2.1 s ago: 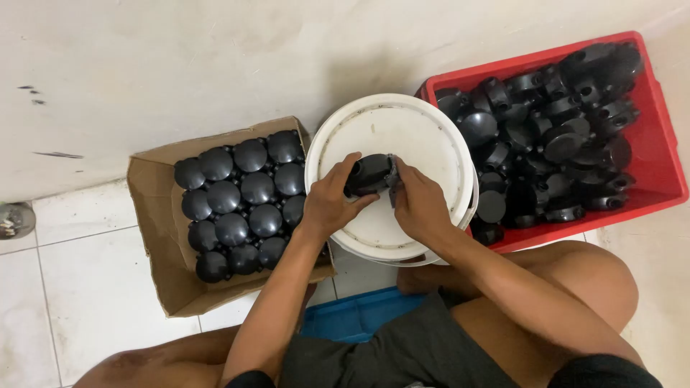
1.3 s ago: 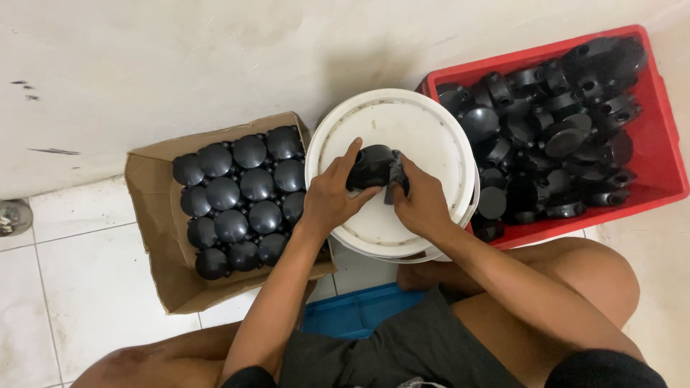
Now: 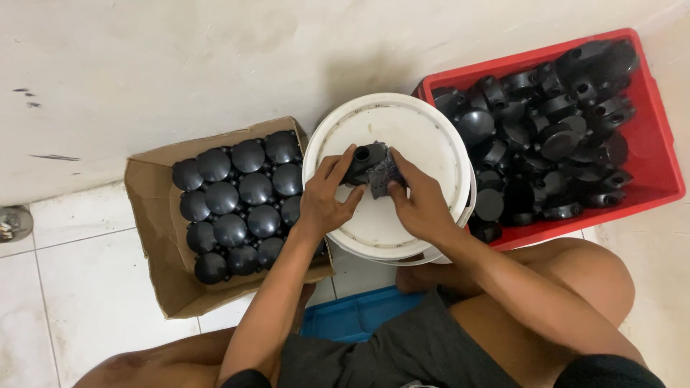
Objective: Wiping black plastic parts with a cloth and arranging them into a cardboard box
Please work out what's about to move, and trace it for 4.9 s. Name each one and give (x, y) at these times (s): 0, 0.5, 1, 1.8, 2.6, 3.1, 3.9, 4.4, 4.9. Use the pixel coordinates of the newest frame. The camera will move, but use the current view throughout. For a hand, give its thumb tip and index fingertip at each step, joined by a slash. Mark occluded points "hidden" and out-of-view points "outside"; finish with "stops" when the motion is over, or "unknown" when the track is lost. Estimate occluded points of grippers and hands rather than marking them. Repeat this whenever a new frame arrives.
blue patterned cloth: (383, 175) (391, 171) (376, 158) (398, 163) (441, 118) (380, 160) (388, 166) (372, 169) (370, 166)
round black plastic part: (364, 164) (372, 170) (364, 173) (371, 170) (372, 168) (371, 177) (368, 174) (361, 177) (362, 177)
left hand: (361, 184)/(354, 147) (364, 184)/(368, 157) (364, 182)/(361, 156) (363, 182)/(367, 156) (365, 182)/(366, 156) (368, 184)/(371, 165) (370, 186)/(367, 156) (362, 183)/(359, 171) (360, 185)/(356, 176)
right hand: (395, 182)/(392, 147) (393, 183)/(389, 150) (385, 181)/(382, 167) (387, 166)/(400, 142) (433, 141)/(440, 156) (392, 188)/(396, 180) (386, 185)/(395, 190) (362, 210)/(360, 167) (362, 206)/(362, 159)

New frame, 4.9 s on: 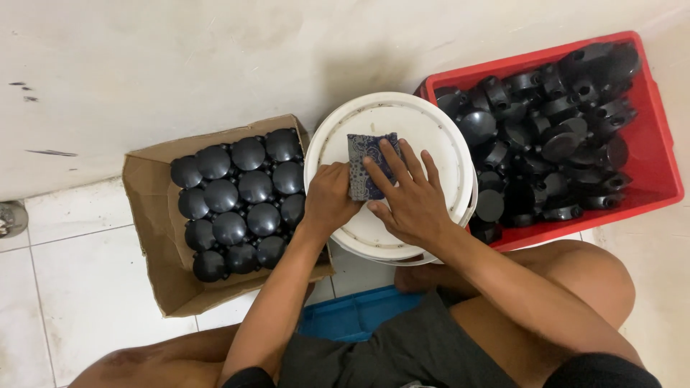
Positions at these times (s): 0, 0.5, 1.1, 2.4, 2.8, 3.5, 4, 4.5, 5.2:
blue patterned cloth: (373, 165) (373, 161) (391, 164) (389, 154) (387, 159) (379, 167) (360, 171) (364, 167) (381, 155)
round black plastic part: (364, 176) (365, 174) (376, 175) (385, 180) (380, 180) (366, 163) stops
left hand: (362, 184)/(358, 175) (362, 183)/(361, 170) (376, 189)/(371, 162) (381, 189)/(375, 170) (370, 179)/(370, 161) (380, 196)/(352, 134) (375, 196)/(362, 143) stops
right hand: (364, 205)/(365, 158) (367, 193)/(375, 150) (401, 155)/(394, 159) (406, 147)/(384, 157) (403, 161)/(385, 154) (384, 186)/(372, 160) (363, 205)/(357, 161) (363, 205)/(365, 155) (379, 182)/(388, 144)

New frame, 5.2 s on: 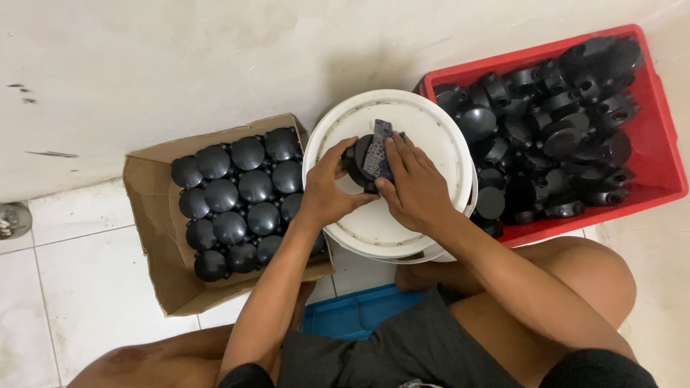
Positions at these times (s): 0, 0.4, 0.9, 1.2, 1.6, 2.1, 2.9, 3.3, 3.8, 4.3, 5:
blue patterned cloth: (378, 152) (381, 157) (385, 158) (385, 150) (398, 153) (405, 157) (388, 170) (376, 164) (380, 159) (402, 157) (372, 170)
left hand: (377, 194)/(354, 137) (375, 187)/(350, 131) (377, 182)/(365, 156) (375, 182)/(359, 159) (377, 181)/(363, 162) (376, 182)/(365, 162) (369, 172)/(362, 145) (366, 178)/(367, 150) (368, 175)/(363, 151) (370, 173)/(373, 155) (373, 191)/(369, 152)
right hand: (377, 179)/(386, 141) (382, 184)/(385, 145) (393, 168)/(385, 151) (382, 175)/(383, 138) (406, 164)/(397, 150) (389, 176)/(403, 176) (388, 176)/(382, 163) (364, 197)/(368, 148) (368, 186)/(376, 140) (413, 152)/(404, 127) (374, 196)/(368, 160)

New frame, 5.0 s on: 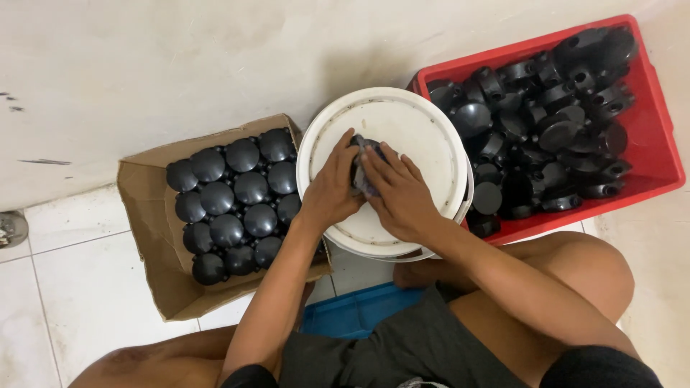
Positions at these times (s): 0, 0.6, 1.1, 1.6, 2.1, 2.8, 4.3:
blue patterned cloth: (367, 168) (379, 165) (365, 160) (366, 163) (369, 170) (377, 161) (401, 169)
left hand: (369, 189)/(363, 150) (362, 192)/(353, 128) (362, 190)/(350, 126) (361, 187)/(349, 121) (364, 189)/(351, 123) (372, 191)/(357, 123) (375, 191)/(359, 134)
right hand: (369, 194)/(362, 159) (362, 197)/(350, 166) (359, 196)/(362, 154) (361, 201)/(369, 156) (366, 208)/(373, 165) (370, 194)/(382, 154) (399, 197)/(386, 156)

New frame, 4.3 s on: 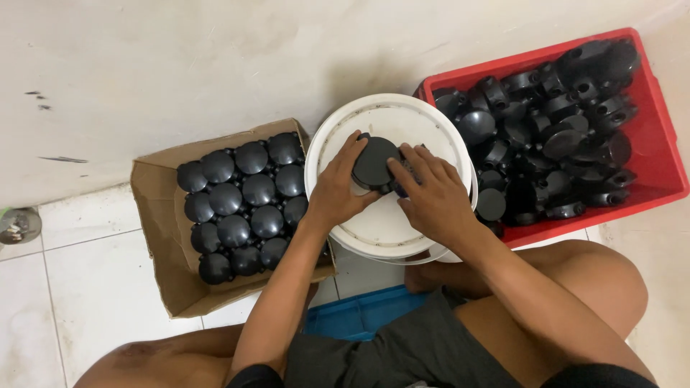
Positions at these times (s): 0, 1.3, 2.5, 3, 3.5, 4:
round black plastic part: (376, 163) (380, 155) (213, 175) (173, 217) (199, 228) (197, 228)
left hand: (380, 193)/(366, 138) (360, 167)/(350, 151) (180, 193)/(176, 189) (153, 236)/(150, 233) (187, 241)/(184, 240) (189, 236)/(179, 233)
right hand: (404, 200)/(391, 159) (416, 152)/(412, 144) (251, 166)/(253, 165) (197, 205)/(197, 194) (216, 220)/(212, 208) (215, 225)/(213, 218)

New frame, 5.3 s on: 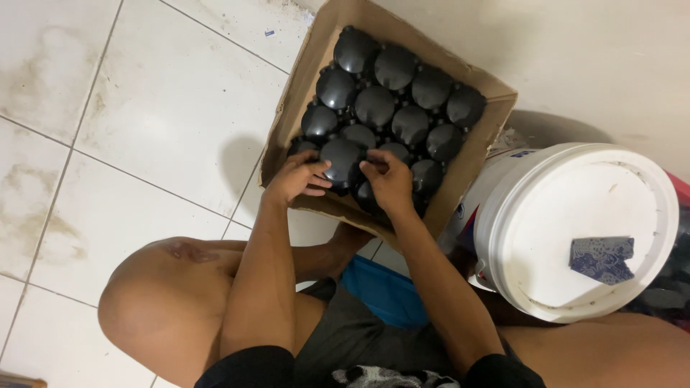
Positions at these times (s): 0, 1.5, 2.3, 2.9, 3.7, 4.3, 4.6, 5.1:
round black plastic part: (342, 162) (340, 180) (343, 177) (347, 180) (347, 180) hidden hidden hidden
left hand: (334, 163)/(324, 159) (325, 184)/(317, 174) (320, 174)/(319, 177) (393, 167)/(396, 162) outside (649, 347)/(677, 318) (585, 326)/(607, 296) (605, 319)/(631, 299)
right hand: (362, 163)/(369, 153) (358, 189)/(360, 176) (395, 179)/(392, 169) (453, 183)/(450, 166) outside (668, 339)/(673, 324) (605, 326)/(611, 307) (613, 322)/(616, 313)

